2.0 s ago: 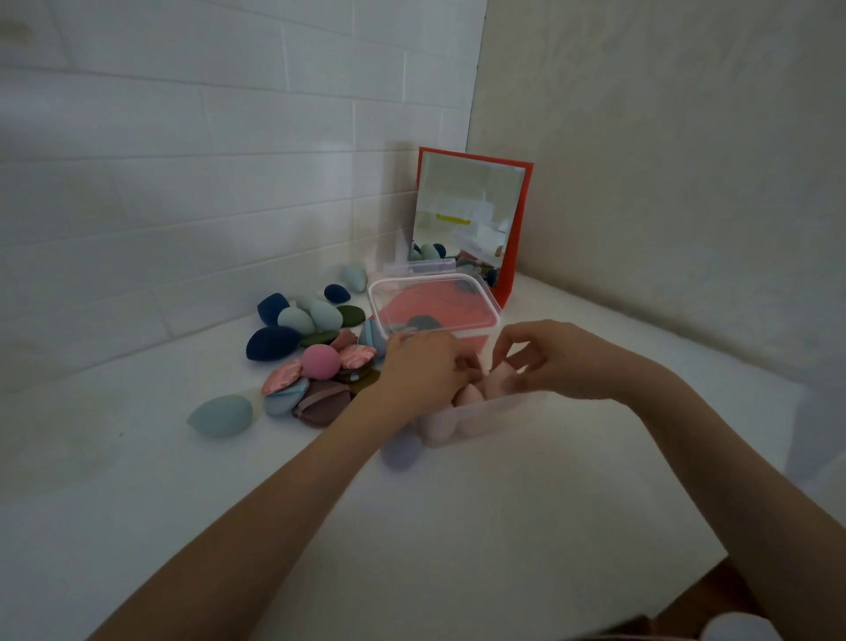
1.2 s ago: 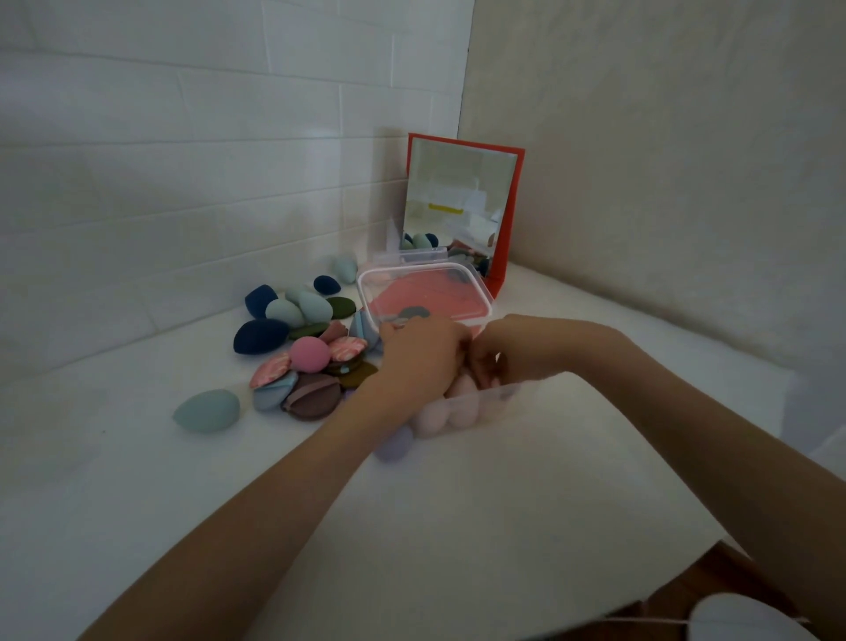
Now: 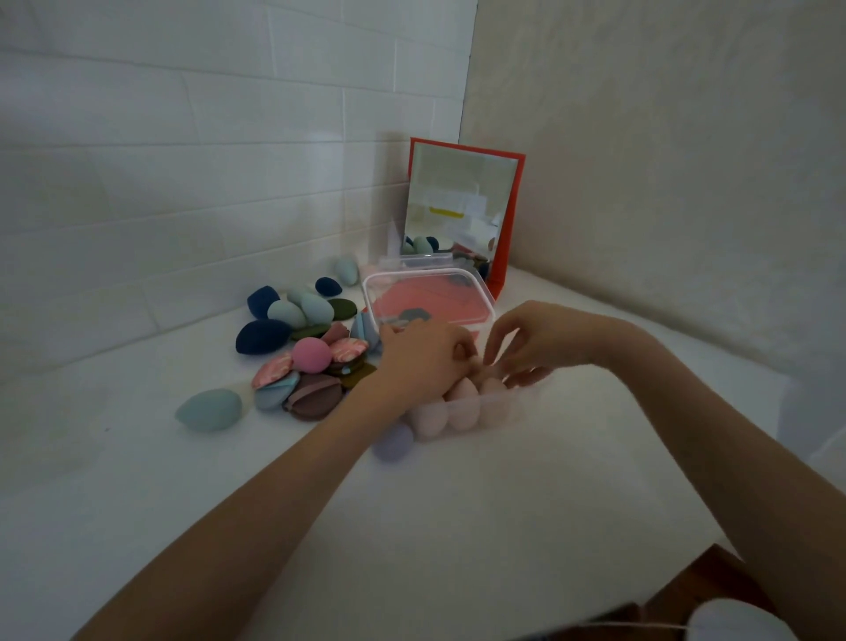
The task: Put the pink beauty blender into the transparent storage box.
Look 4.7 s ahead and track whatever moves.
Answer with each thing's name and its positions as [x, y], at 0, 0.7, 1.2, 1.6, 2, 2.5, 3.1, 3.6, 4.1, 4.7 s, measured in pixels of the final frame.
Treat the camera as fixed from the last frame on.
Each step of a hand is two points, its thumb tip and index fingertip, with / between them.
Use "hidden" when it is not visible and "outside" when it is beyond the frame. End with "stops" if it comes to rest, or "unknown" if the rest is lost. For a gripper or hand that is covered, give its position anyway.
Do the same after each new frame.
clear lidded storage box: [456, 383] [465, 389] [493, 417] [502, 433] [495, 415] [484, 407] [487, 400] [512, 416] stops
pale pink beauty blender: [494, 399] [531, 425] stops
pale pink beauty blender: hidden [373, 273] [373, 273] [373, 273] [373, 273] [413, 265] [482, 252] [550, 334] [548, 352] [532, 360]
left hand: [473, 346]/[478, 353] [426, 319]/[443, 322] [467, 335]/[484, 342] [460, 347]/[476, 345] [344, 260]/[366, 252] [385, 277]/[384, 276] [482, 225]/[466, 225] [542, 326]/[530, 327] [543, 384]/[524, 349] [527, 361]/[523, 358]
right hand: [494, 373]/[487, 369] [471, 332]/[475, 360] [498, 344]/[503, 386] [518, 347]/[534, 391] [514, 332]/[525, 381] [505, 329]/[514, 375] [513, 318]/[517, 353] [546, 312]/[548, 308] [543, 335]/[537, 333] [513, 359]/[509, 364]

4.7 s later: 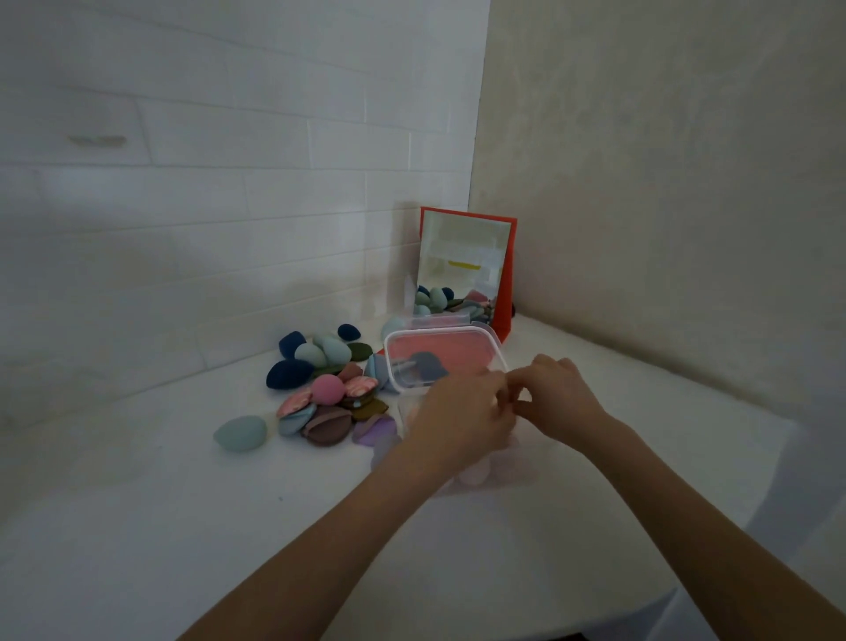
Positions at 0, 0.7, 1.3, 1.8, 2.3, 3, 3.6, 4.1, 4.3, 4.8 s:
clear lidded storage box: [476, 445] [465, 440] [454, 449] [399, 492] [267, 509] [197, 500] [201, 489] [182, 488] [186, 500] [195, 494]
pale pink beauty blender: [516, 395] [502, 404] [498, 417] [445, 439] [327, 444] [293, 437] [265, 431] stops
hot pink beauty blender: [326, 389] [326, 389] [320, 382] [313, 383] [306, 384] [306, 384] [306, 381] [276, 382] [256, 396] [254, 462]
pile of powder puffs: [334, 412] [334, 412] [322, 401] [299, 397] [293, 397] [279, 396] stops
left hand: [508, 395]/[506, 393] [394, 446]/[408, 425] [388, 385]/[373, 356] [360, 389]/[350, 367] [108, 427]/[152, 374] [263, 433]/[271, 427] [237, 407]/[259, 405] [240, 416]/[257, 426] [272, 456]/[266, 433] [256, 470]/[264, 468]
right hand: [503, 395]/[499, 400] [501, 402]/[489, 391] [497, 416]/[486, 411] [447, 434]/[439, 430] [335, 437]/[316, 433] [279, 418]/[288, 406] [309, 376]/[311, 371] [287, 402]/[265, 373] [276, 417]/[251, 380] [266, 464]/[247, 448]

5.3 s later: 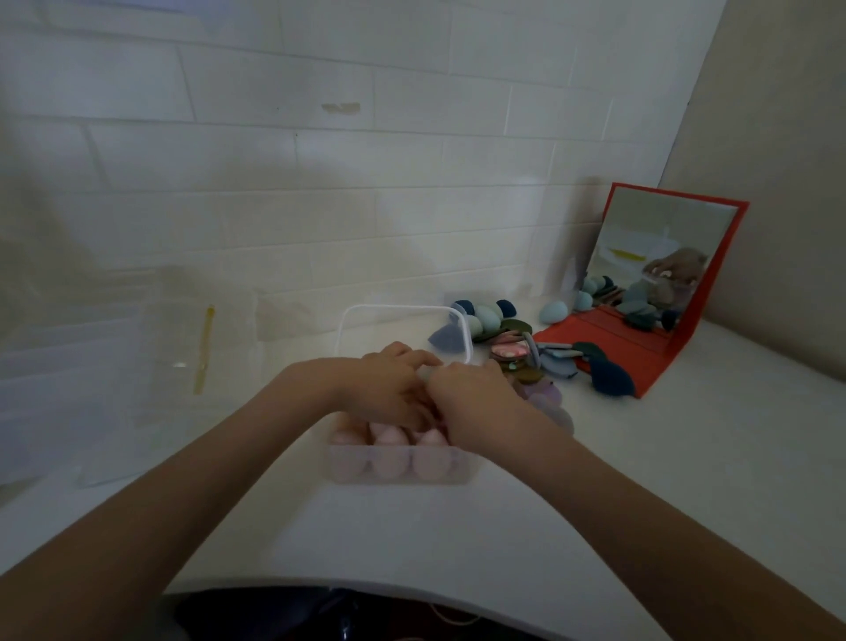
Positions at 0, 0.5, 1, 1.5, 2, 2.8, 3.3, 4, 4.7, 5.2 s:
clear lidded storage box: [403, 431] [402, 430] [403, 430] [404, 428] [412, 423] [417, 420] [410, 419] [417, 420] stops
hot pink beauty blender: [449, 417] [447, 418] [449, 429] [462, 404] stops
lavender beauty blender: [559, 422] hidden hidden hidden [539, 388] [474, 404] [472, 409] [470, 421] stops
left hand: [433, 427]/[440, 415] [428, 428]/[432, 418] [431, 424]/[435, 393] [427, 424]/[433, 394] [438, 369]/[447, 368] [470, 463]/[456, 442] [460, 461]/[451, 447] [455, 453]/[437, 442] [456, 450]/[450, 408] [454, 447]/[444, 403]
right hand: [426, 400]/[419, 386] [440, 416]/[431, 387] [435, 400]/[429, 393] [451, 367]/[446, 358] [527, 387]/[529, 363] [465, 398]/[460, 399] [470, 413]/[450, 394] [480, 399]/[452, 390] [477, 416]/[454, 404] [472, 423]/[454, 410]

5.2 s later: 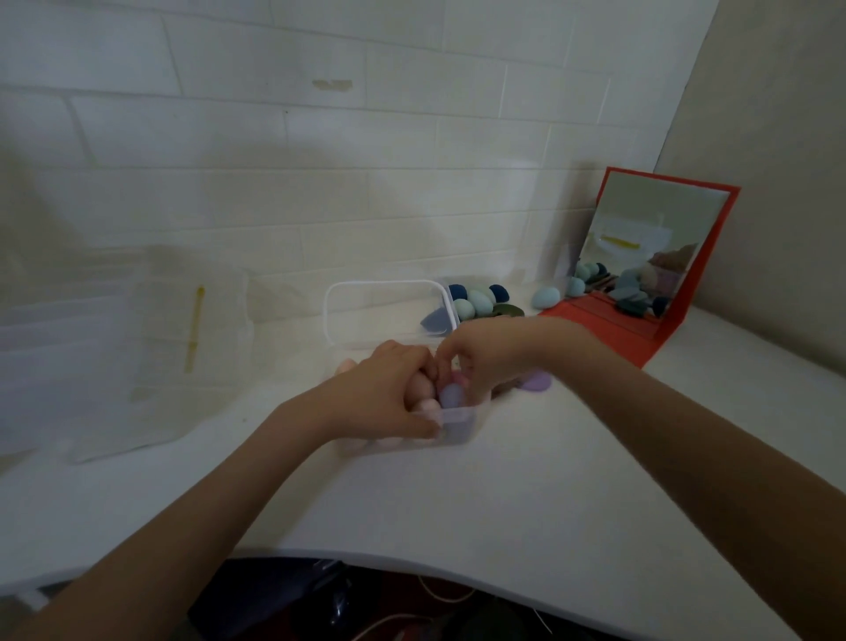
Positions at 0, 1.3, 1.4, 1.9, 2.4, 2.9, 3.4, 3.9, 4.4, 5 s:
clear lidded storage box: [407, 399] [400, 395] [400, 397] [403, 398] [403, 399] [402, 403] [403, 409] [499, 388] [752, 405] [767, 417]
left hand: [443, 426]/[434, 383] [313, 314]/[353, 319] [304, 313]/[346, 311] [328, 317]/[347, 332] [347, 364]/[360, 336] [355, 348]/[363, 346] [377, 448]/[360, 365] [474, 427]/[455, 325] [713, 423]/[694, 347] [727, 444]/[722, 369]
right hand: [461, 403]/[443, 390] [459, 323]/[468, 305] [465, 322]/[463, 309] [496, 319]/[472, 331] [458, 352]/[453, 339] [411, 439]/[406, 369] [413, 436]/[410, 373] [502, 432]/[502, 354] [742, 439]/[752, 373] [770, 426]/[761, 386]

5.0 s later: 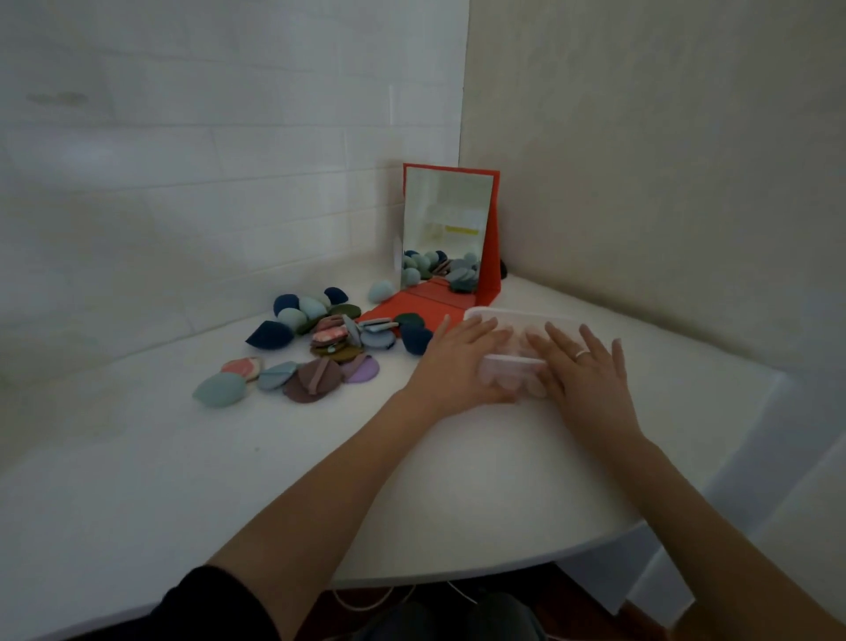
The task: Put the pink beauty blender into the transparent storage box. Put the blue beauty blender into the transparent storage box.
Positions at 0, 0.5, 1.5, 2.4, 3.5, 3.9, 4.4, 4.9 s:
clear lidded storage box: [524, 357] [519, 350] [488, 342] stops
clear lidded storage box: hidden hidden hidden outside outside [1, 424] [135, 392] [206, 372]
left hand: [514, 386]/[505, 325] [503, 361]/[506, 319] [423, 346]/[431, 325] outside outside outside outside outside
right hand: [535, 364]/[533, 332] [527, 365]/[536, 332] [431, 325]/[432, 299] outside outside [59, 395]/[55, 356] [185, 363]/[166, 323] [236, 367]/[239, 338]

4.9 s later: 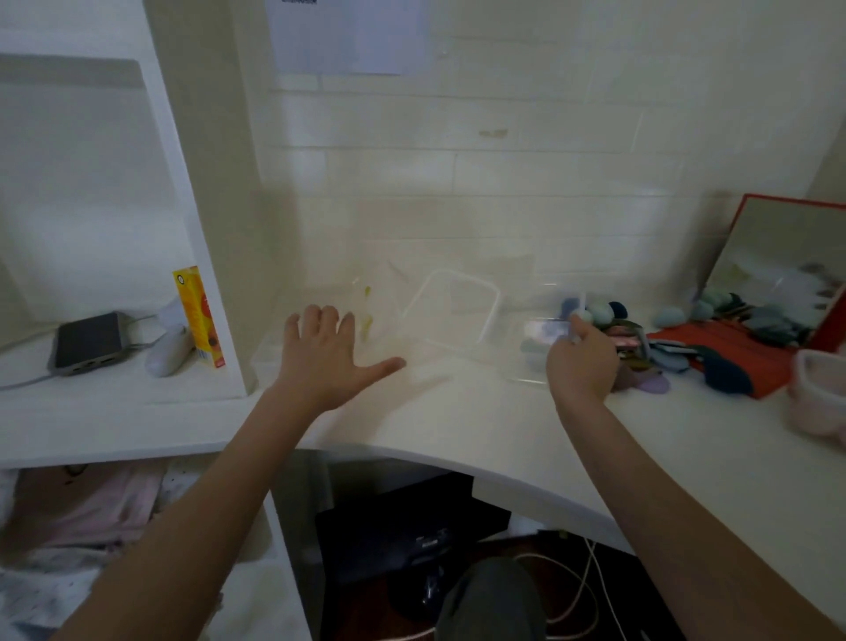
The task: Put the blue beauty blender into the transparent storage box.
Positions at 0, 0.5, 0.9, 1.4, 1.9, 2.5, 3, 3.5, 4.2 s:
clear lidded storage box: [545, 337] [570, 360] [558, 353] [496, 377] [501, 372] [509, 370] [482, 357] [460, 355] [466, 360]
light blue beauty blender: [537, 356] [537, 356] [537, 356] [537, 356] [528, 344] [517, 329] [462, 355] [423, 361] [421, 364]
left hand: [400, 356]/[347, 311] [512, 344]/[475, 326] [456, 332]/[431, 295] [438, 355]/[467, 340] [469, 407]/[492, 363] [455, 348]/[486, 330] [460, 341]/[444, 315] [435, 356]/[428, 335] [426, 357]/[430, 359]
right hand: [574, 340]/[573, 319] [620, 376]/[617, 343] [602, 376]/[600, 334] [539, 352]/[533, 341] [535, 361]/[533, 342] [516, 315]/[507, 308] [465, 347]/[457, 333] [431, 357]/[423, 346] [540, 318]/[533, 304]

